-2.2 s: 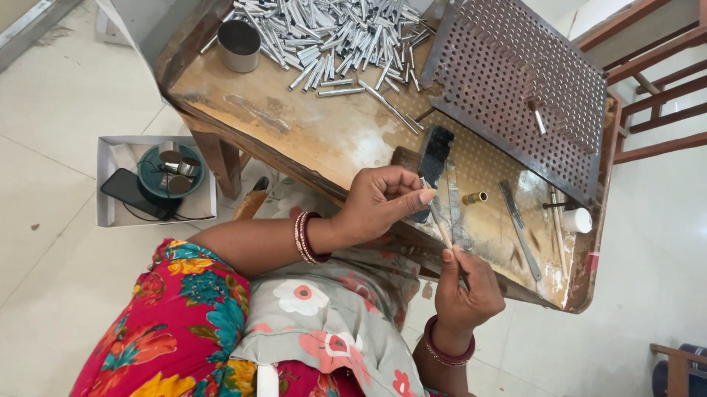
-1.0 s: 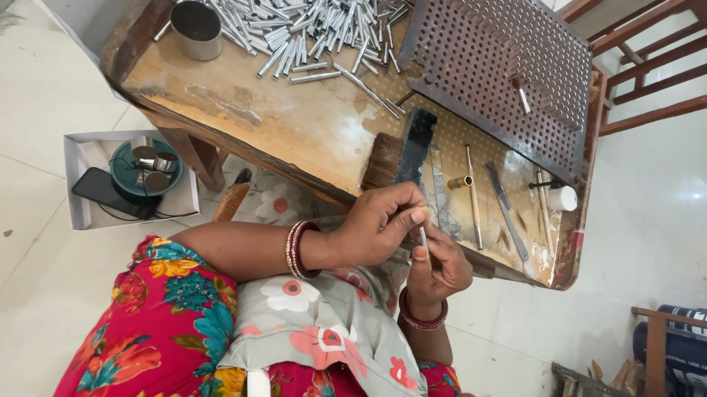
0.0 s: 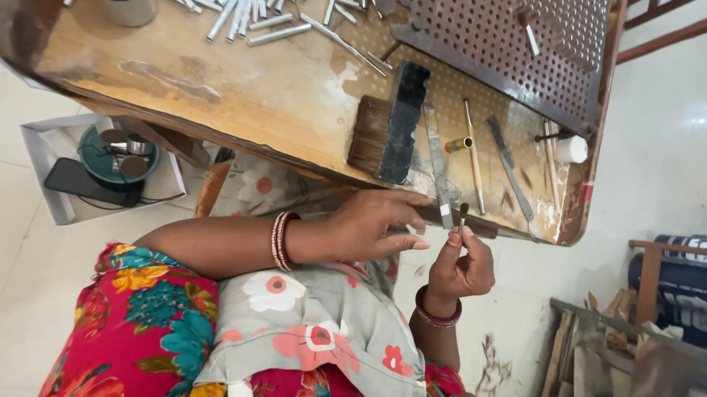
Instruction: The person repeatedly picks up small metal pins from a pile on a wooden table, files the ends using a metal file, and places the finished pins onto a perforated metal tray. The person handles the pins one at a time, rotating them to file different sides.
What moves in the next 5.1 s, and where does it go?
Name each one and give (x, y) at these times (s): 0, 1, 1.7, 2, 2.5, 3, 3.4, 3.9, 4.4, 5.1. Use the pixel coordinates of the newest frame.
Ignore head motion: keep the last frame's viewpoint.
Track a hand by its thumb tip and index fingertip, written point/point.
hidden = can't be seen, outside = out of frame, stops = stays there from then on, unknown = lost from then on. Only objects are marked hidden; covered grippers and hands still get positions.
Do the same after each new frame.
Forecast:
small silver metal tube: (462, 225) (427, 226) (532, 37) stops
small brass cylinder cup: (460, 144) (460, 144) (460, 144) (460, 144) (460, 144) (460, 144) (460, 144) (460, 144) (470, 156) (483, 147)
tuft of brown bristles: hidden hidden hidden hidden (370, 149) (412, 147) (413, 176) (478, 157) (471, 154) (484, 148)
left hand: (420, 245)/(421, 222) (434, 233)/(426, 235) (370, 169)/(382, 93) (387, 148)/(377, 83) (358, 160)/(358, 133) (359, 158)/(358, 152) (405, 173)/(395, 172) (418, 121)/(405, 75) (467, 149)/(485, 115) (482, 134)/(518, 66)
right hand: (459, 233)/(466, 229) (406, 240)/(415, 248) (424, 147)/(437, 137) (394, 153)/(406, 147) (368, 152)/(373, 146) (411, 151)/(418, 147) (405, 173)/(417, 171) (495, 159)/(492, 161) (484, 141)/(481, 147) (470, 139)/(498, 114)

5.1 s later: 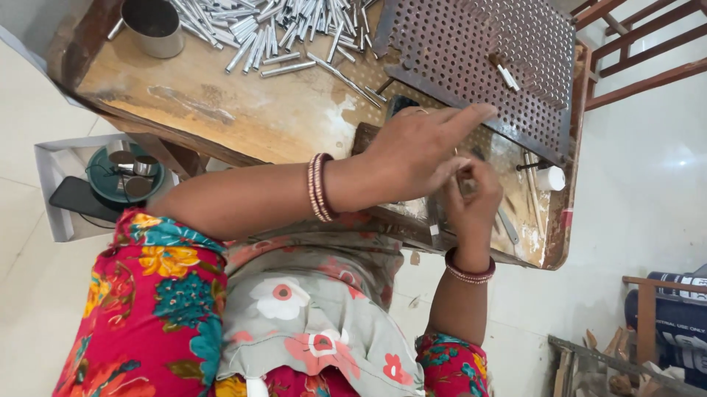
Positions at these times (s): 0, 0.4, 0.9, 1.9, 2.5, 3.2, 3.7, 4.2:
small brass cylinder cup: (461, 176) (450, 168) (450, 169) (439, 171) stops
tuft of brown bristles: (465, 176) (451, 165) (452, 168) (469, 180) (424, 213) (445, 218) (444, 213) (431, 215)
left hand: (460, 165)/(487, 107) (384, 127)/(373, 124) (360, 118)/(352, 113) (397, 160)/(396, 136) (423, 207)/(414, 206) (348, 61)/(362, 47) (334, 54)/(333, 37) (410, 203)/(417, 192)
right hand: (451, 168)/(477, 146) (436, 168)/(450, 163) (436, 167)/(450, 170) (483, 181)/(476, 184) (439, 228)/(442, 204) (459, 219)/(460, 214) (457, 218)/(459, 212) (451, 219)/(448, 208)

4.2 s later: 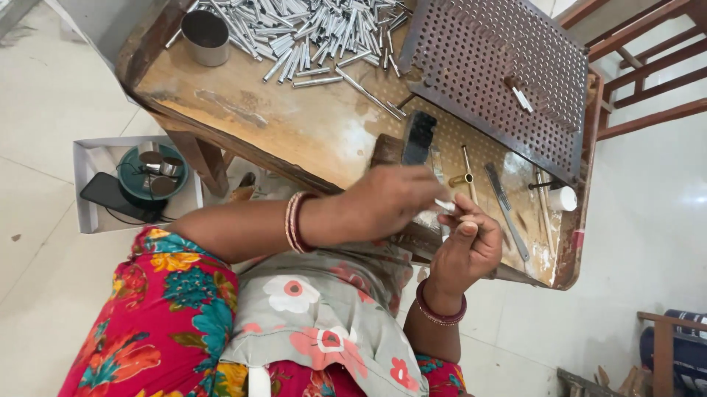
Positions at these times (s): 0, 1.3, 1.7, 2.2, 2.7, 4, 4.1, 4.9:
small silver metal tube: (444, 205) (428, 219) (429, 224) (434, 227) (431, 205) (411, 177) (418, 194) (421, 233)
thin wooden rod with metal tip: (472, 190) (472, 190) (472, 190) (472, 190) (472, 190) (477, 201) (475, 200) (512, 214)
tuft of brown bristles: (451, 221) (443, 225) (443, 229) (438, 222) (434, 216) (398, 166) (408, 183) (417, 220)
left hand: (431, 207)/(439, 196) (420, 221)/(426, 212) (423, 229)/(425, 218) (408, 206)/(415, 197) (425, 218)/(431, 212) (405, 182)/(402, 185) (411, 199)/(416, 195) (419, 215)/(419, 218)
right hand: (470, 225)/(467, 215) (453, 236)/(461, 221) (434, 282)/(471, 218) (442, 234)/(447, 228) (437, 220)/(447, 214) (479, 219)/(487, 217) (449, 219)/(465, 211) (421, 244)/(429, 236)

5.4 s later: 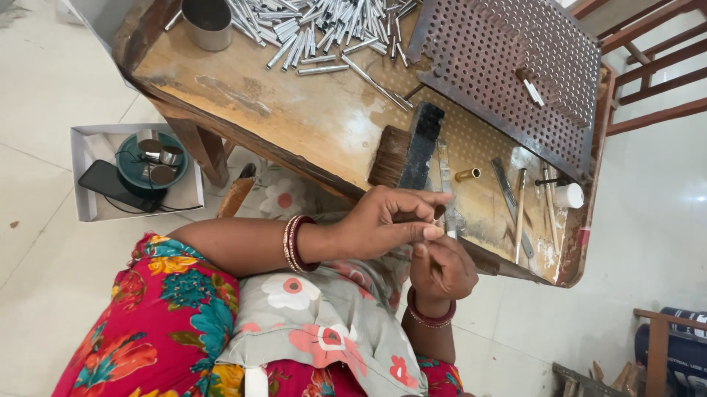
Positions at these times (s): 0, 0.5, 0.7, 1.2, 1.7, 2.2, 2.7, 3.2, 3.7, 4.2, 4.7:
small silver metal tube: (429, 238) (466, 256) (455, 265) (456, 263) (521, 91) stops
small brass cylinder cup: (467, 174) (467, 174) (467, 174) (467, 174) (467, 174) (467, 174) (467, 174) (467, 174) (467, 174) (467, 174) (489, 181)
tuft of brown bristles: (439, 214) (468, 242) (455, 252) (456, 251) (515, 73) stops
tuft of brown bristles: hidden hidden hidden hidden hidden hidden (392, 180) (433, 182) (435, 210) (436, 210) (490, 178)
left hand: (431, 232)/(434, 233) (431, 264)/(432, 241) (415, 273)/(407, 257) (416, 266)/(406, 256) (399, 166)/(406, 144) (412, 184)/(406, 125) (380, 188)/(384, 166) (388, 186)/(388, 167) (431, 208)/(422, 206) (435, 208)/(424, 210) (475, 203)/(507, 151)
right hand: (429, 236)/(437, 236) (467, 266)/(473, 263) (460, 275)/(462, 268) (464, 274)/(465, 266) (547, 133)/(559, 115) (408, 194)/(418, 188) (393, 182)/(397, 181) (433, 186)/(440, 184) (426, 216)/(433, 202) (436, 215)/(438, 209) (500, 171)/(496, 174)

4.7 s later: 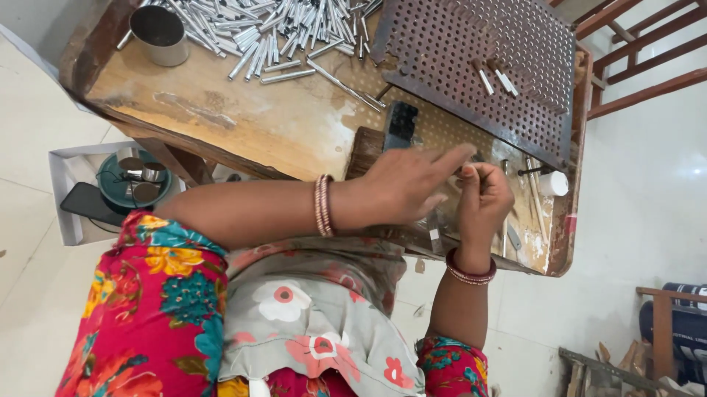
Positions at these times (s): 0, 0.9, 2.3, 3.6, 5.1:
tuft of brown bristles: (461, 172) (455, 167) (456, 171) (443, 212) (446, 220)
left hand: (445, 200)/(469, 146) (441, 171)/(477, 107) (363, 132)/(354, 126) (435, 211)/(429, 211) (295, 59)/(288, 38)
right hand: (469, 165)/(466, 168) (439, 195)/(480, 157) (437, 175)/(452, 177) (465, 220)/(454, 217) (455, 221)/(458, 217)

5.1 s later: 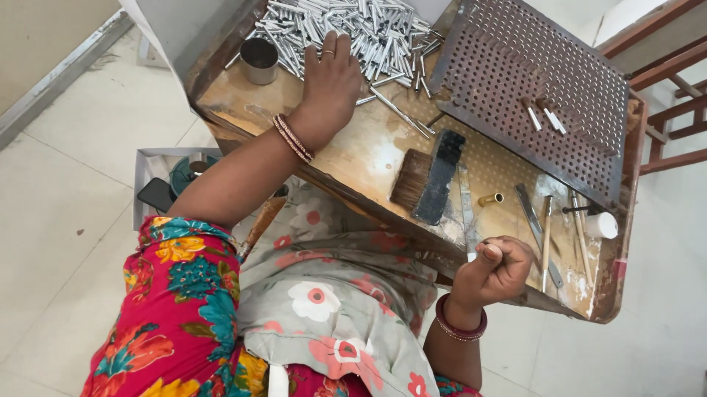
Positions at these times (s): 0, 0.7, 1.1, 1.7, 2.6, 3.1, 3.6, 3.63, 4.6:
small silver metal tube: hidden (452, 240) (448, 242) (440, 239) (455, 223) (425, 192) (420, 188) (420, 188) (439, 253)
thin wooden rod with metal tip: (546, 244) (546, 244) (546, 244) (546, 244) (546, 244) (544, 238) (444, 242) (444, 242) (534, 237)
tuft of brown bristles: (483, 247) (465, 247) (460, 248) (458, 245) hidden hidden hidden hidden (441, 238)
left hand: (351, 84)/(347, 66) (438, 240)/(446, 229) (436, 242)/(445, 230) (433, 243)/(438, 232) (412, 183)/(416, 168) (423, 201)/(423, 201) (416, 192)/(420, 193) (417, 193)/(421, 194) (436, 244)/(440, 237)
right hand: (493, 249)/(495, 246) (478, 250)/(470, 242) (457, 244)/(466, 243) (459, 258)/(471, 238) (461, 235)/(467, 229) (541, 247)/(549, 253) (454, 257)/(463, 260) (453, 257)/(463, 260) (435, 264)/(443, 252)

